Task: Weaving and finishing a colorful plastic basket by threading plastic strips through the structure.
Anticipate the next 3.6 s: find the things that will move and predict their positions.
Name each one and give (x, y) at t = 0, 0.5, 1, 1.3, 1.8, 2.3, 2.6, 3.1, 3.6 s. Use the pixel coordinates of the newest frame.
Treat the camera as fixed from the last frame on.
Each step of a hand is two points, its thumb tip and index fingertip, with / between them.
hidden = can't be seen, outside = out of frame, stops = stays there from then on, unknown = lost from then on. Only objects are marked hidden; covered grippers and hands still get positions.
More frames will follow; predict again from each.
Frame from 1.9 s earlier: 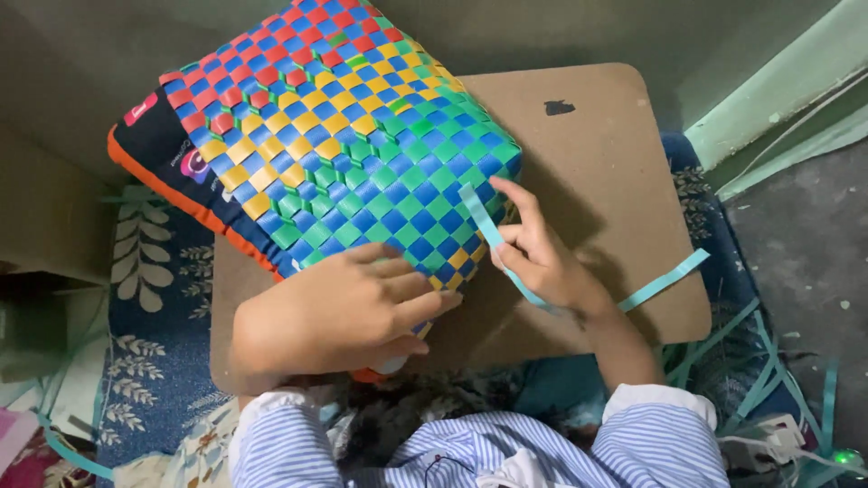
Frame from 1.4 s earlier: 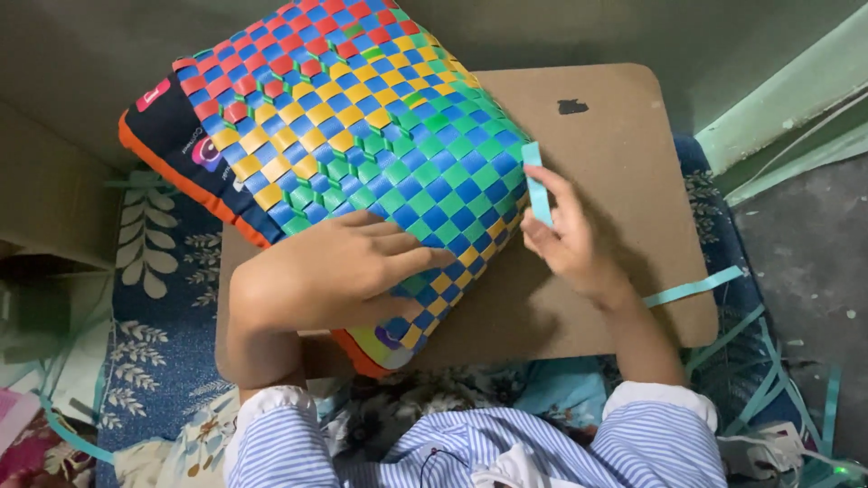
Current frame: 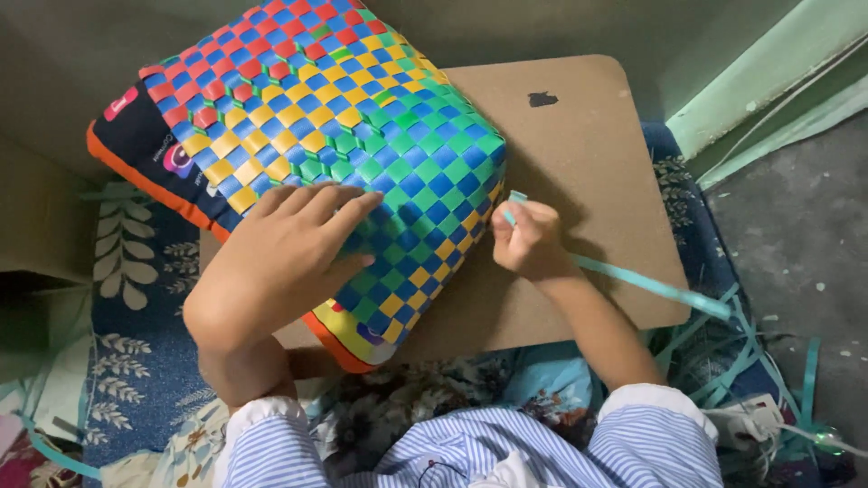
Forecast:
multicolored woven plastic basket stuffed with a cushion: (323, 155) (311, 132) (315, 133) (314, 134) (311, 140) (312, 145) (315, 145) (319, 147) (322, 150)
light blue plastic strip: (586, 263) (570, 207) (567, 212) (571, 214) (621, 177) (606, 184) (603, 175) (481, 197) (478, 218)
left hand: (366, 258)/(375, 193) (375, 276)/(398, 216) (383, 281)/(405, 222) (383, 276)/(405, 219) (388, 276)/(409, 215) (384, 273)/(409, 213) (382, 277)/(409, 215) stops
right hand: (503, 208)/(515, 195) (485, 203)/(491, 178) (469, 205)/(478, 180) (477, 196)/(488, 175) (492, 180)/(488, 192) (466, 193)/(467, 211) (462, 180)/(469, 200) (455, 165)/(463, 187) (482, 190)/(459, 198)

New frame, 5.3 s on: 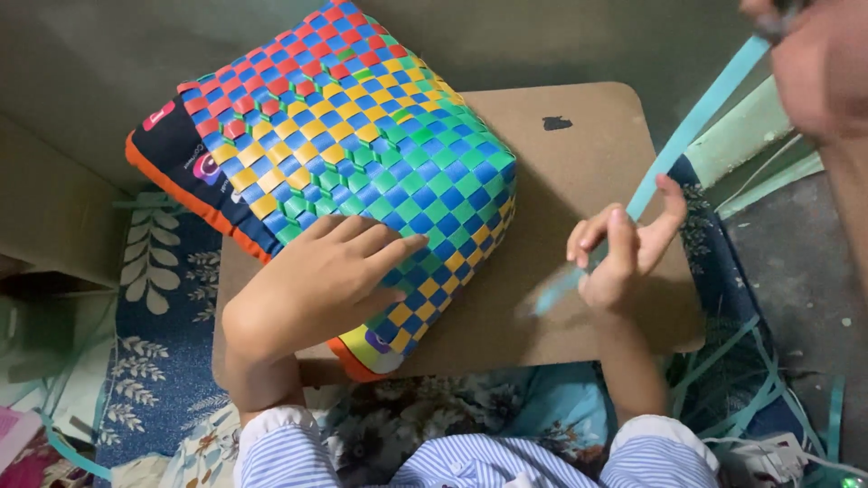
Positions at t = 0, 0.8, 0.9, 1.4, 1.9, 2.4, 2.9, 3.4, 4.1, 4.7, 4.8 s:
multicolored woven plastic basket stuffed with a cushion: (347, 165) (343, 168) (342, 170) (347, 167) (353, 167) (352, 165) (352, 165) (348, 173) (332, 180) (334, 179) (340, 179)
light blue plastic strip: hidden (595, 306) (603, 313) (645, 390) (618, 359) (598, 369) (566, 294) (551, 265) (483, 209) (467, 191) (458, 178)
left hand: (396, 294)/(418, 237) (392, 294)/(417, 236) (392, 294)/(417, 236) (397, 288)/(415, 230) (401, 289)/(417, 228) (394, 289)/(416, 228) (391, 281)/(411, 220) (399, 233)/(396, 161) (451, 214)/(426, 141) (449, 218)/(429, 144) (442, 215)/(430, 147)

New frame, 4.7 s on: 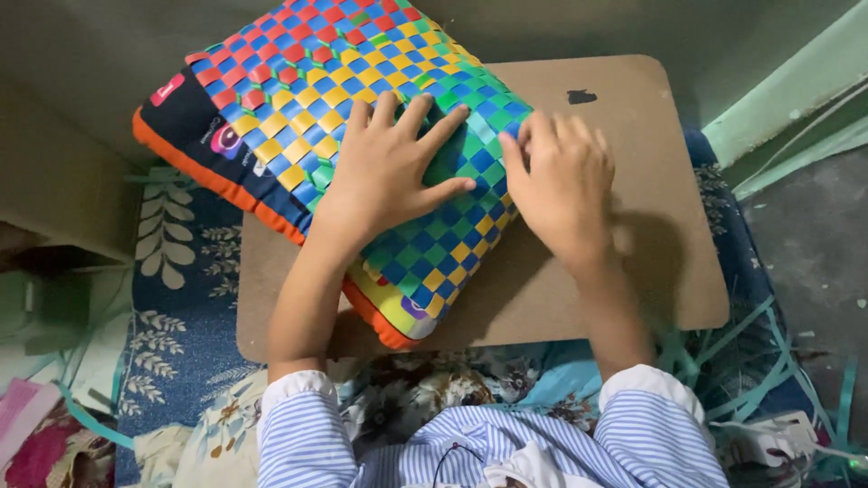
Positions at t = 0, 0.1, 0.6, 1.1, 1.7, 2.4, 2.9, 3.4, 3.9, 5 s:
multicolored woven plastic basket stuffed with a cushion: (361, 133) (366, 132) (369, 131) (366, 131) (380, 136) (374, 142) (367, 143) (371, 143) (380, 147) (381, 140)
light blue plastic strip: (496, 149) (489, 134) (543, 244) (545, 254) (542, 284) (540, 295) (549, 319) (530, 281) (518, 290) (519, 200)
left hand: (478, 176)/(459, 98) (471, 172)/(460, 100) (463, 175)/(453, 101) (466, 182)/(458, 106) (468, 204)/(453, 115) (467, 207)/(448, 128) (467, 203)/(443, 133) (466, 203)/(446, 130) (466, 201)/(444, 130) (464, 199)/(437, 130)
right hand: (509, 137)/(522, 150) (501, 124)/(512, 112) (492, 93)/(495, 88) (497, 124)/(502, 95) (515, 153)/(508, 142) (505, 161)/(506, 159) (493, 154)/(495, 156) (503, 159)/(507, 158) (508, 174)/(503, 147) (508, 205)/(502, 175)

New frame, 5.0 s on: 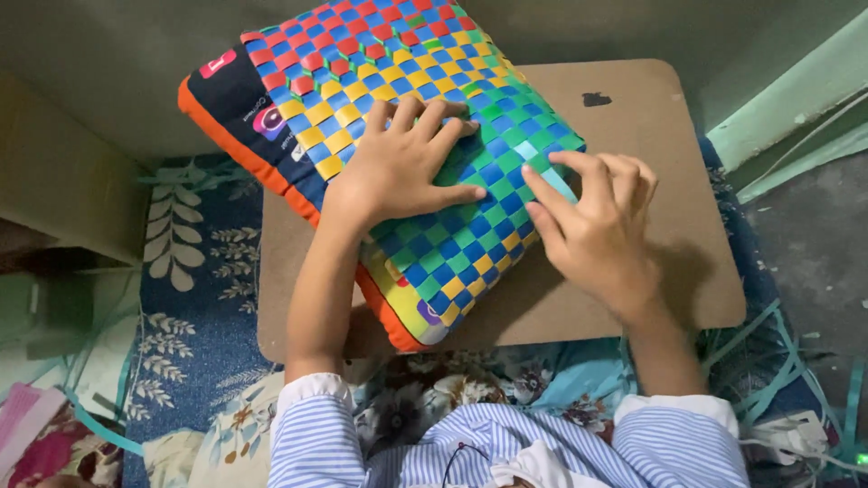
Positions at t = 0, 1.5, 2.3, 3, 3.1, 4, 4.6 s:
light blue plastic strip: (559, 186) (641, 245) (641, 245) (562, 200) (565, 190) (551, 180) (553, 185)
left hand: (488, 193)/(461, 127) (492, 189)/(473, 117) (491, 188)/(471, 116) (491, 191)/(471, 114) (489, 190)/(470, 115) (491, 173)/(472, 127) (494, 173)/(472, 123)
right hand: (531, 199)/(525, 170) (511, 251)/(528, 178) (564, 227)/(568, 199) (544, 210)/(547, 222) (553, 204)/(552, 218) (560, 176)/(560, 192) (555, 191)/(561, 204)

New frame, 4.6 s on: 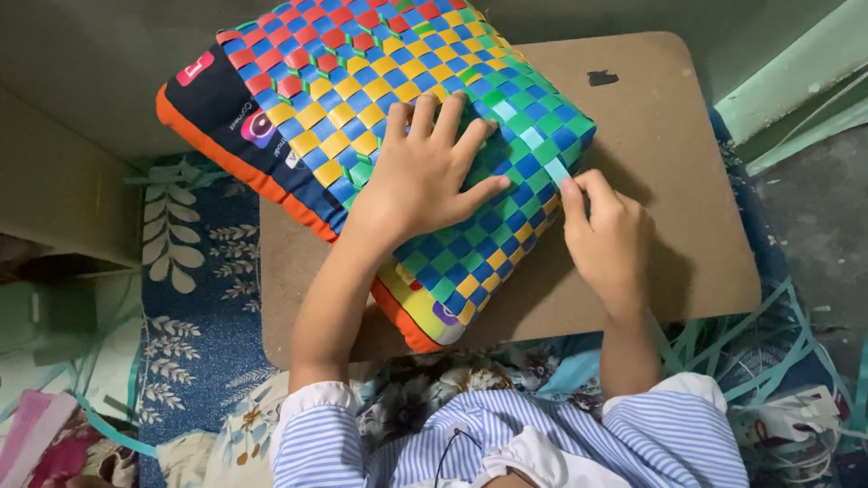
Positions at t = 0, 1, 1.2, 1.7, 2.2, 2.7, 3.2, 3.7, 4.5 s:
light blue plastic strip: (564, 180) (601, 249) stops
light blue plastic strip: hidden hidden outside (715, 291) (820, 463) (737, 402) (552, 212) (641, 310) (648, 316)
left hand: (504, 172)/(479, 120) (506, 169)/(475, 105) (503, 171)/(475, 90) (504, 169)/(481, 93) stops
right hand: (568, 188)/(574, 201) (717, 368)/(713, 354) (699, 369)/(693, 355) (728, 347)/(797, 304) (659, 270)/(682, 256) (702, 252)/(712, 250) (562, 217)/(566, 189) (557, 200)/(572, 180) (563, 223)/(596, 189)

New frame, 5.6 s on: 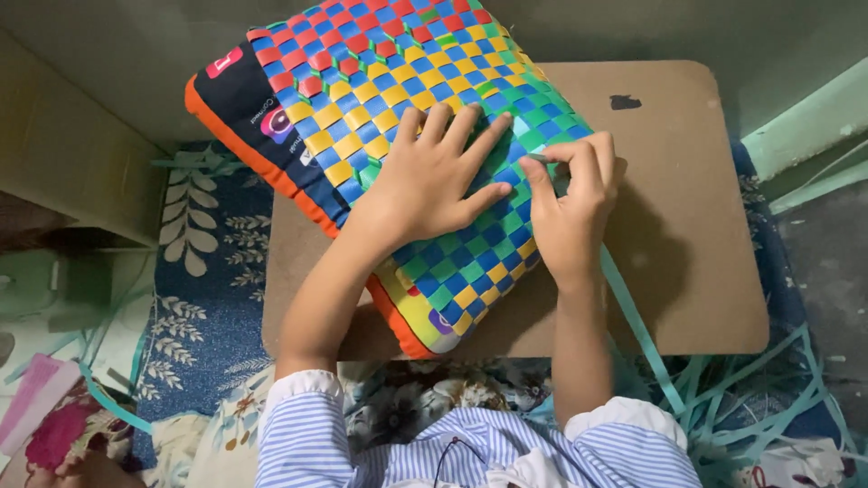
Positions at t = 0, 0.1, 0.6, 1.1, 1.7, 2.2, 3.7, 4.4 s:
multicolored woven plastic basket stuffed with a cushion: (418, 144) (417, 143) (415, 138) (423, 136) (423, 137) (423, 140) (405, 132) (372, 132)
light blue plastic strip: (616, 352) (621, 358) (610, 310) (617, 322) (631, 361) (632, 326) (540, 167) (696, 332)
left hand: (511, 182)/(500, 116) (511, 183)/(500, 116) (511, 183)/(498, 116) (513, 191)/(503, 125) (513, 191)/(505, 125) (512, 188)/(505, 124) (493, 215)/(470, 134) (488, 195)/(459, 128)
right hand: (518, 155)/(538, 168) (511, 158)/(535, 167) (532, 175)/(536, 170) (541, 195)/(536, 185) (547, 202)/(542, 202) (525, 193)/(529, 180) (533, 196)/(535, 161) (531, 94)/(492, 75)

